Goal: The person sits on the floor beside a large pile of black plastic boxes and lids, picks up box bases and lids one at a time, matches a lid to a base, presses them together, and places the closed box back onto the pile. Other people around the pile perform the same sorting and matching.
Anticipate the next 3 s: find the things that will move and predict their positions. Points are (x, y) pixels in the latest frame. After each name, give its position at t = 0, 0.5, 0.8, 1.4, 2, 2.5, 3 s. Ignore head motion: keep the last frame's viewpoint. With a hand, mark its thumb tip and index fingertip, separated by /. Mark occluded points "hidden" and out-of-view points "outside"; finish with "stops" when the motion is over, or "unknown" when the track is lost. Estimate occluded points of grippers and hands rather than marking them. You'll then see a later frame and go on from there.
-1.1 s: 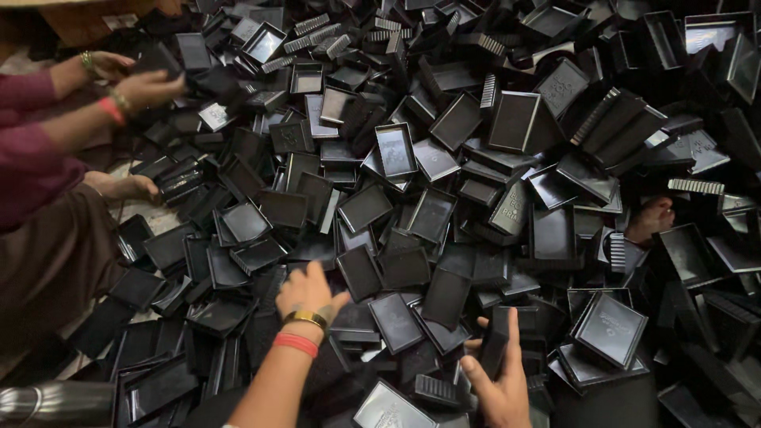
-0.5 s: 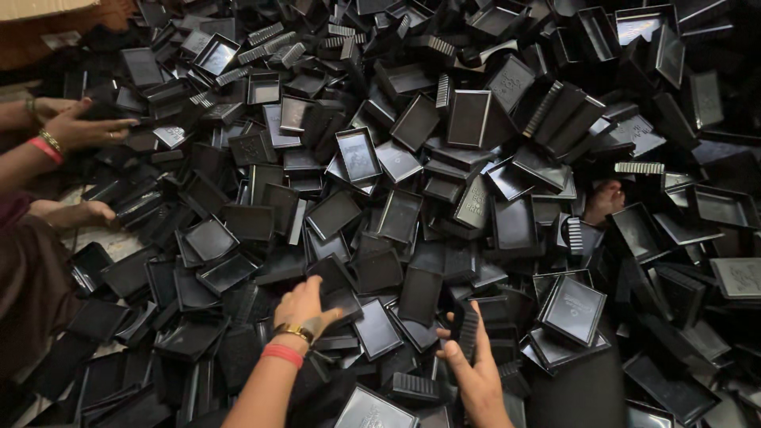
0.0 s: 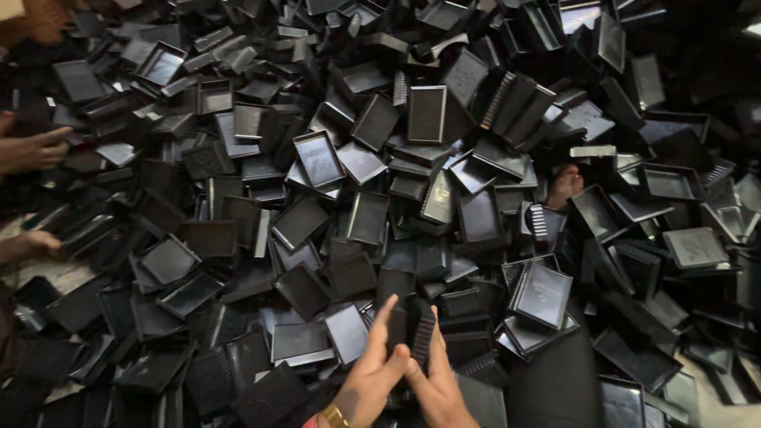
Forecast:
black plastic lid with ribbed edge: (422, 333) (418, 334) (403, 343) hidden hidden hidden hidden
black plastic box base: (398, 327) (400, 336) (391, 347) hidden hidden hidden hidden
black plastic box half: hidden hidden hidden hidden (463, 338) (468, 314) (430, 357)
left hand: (407, 354)/(391, 301) (402, 356)/(385, 309) (392, 335)/(375, 308) (323, 306)/(335, 287) (409, 342)/(404, 325) (241, 303)/(231, 290) (356, 324)/(354, 301)
right hand: (410, 361)/(433, 313) (426, 352)/(425, 315) (402, 377)/(413, 329) (461, 332)/(420, 333) (428, 348)/(437, 309) (479, 318)/(487, 293) (428, 375)/(435, 350)

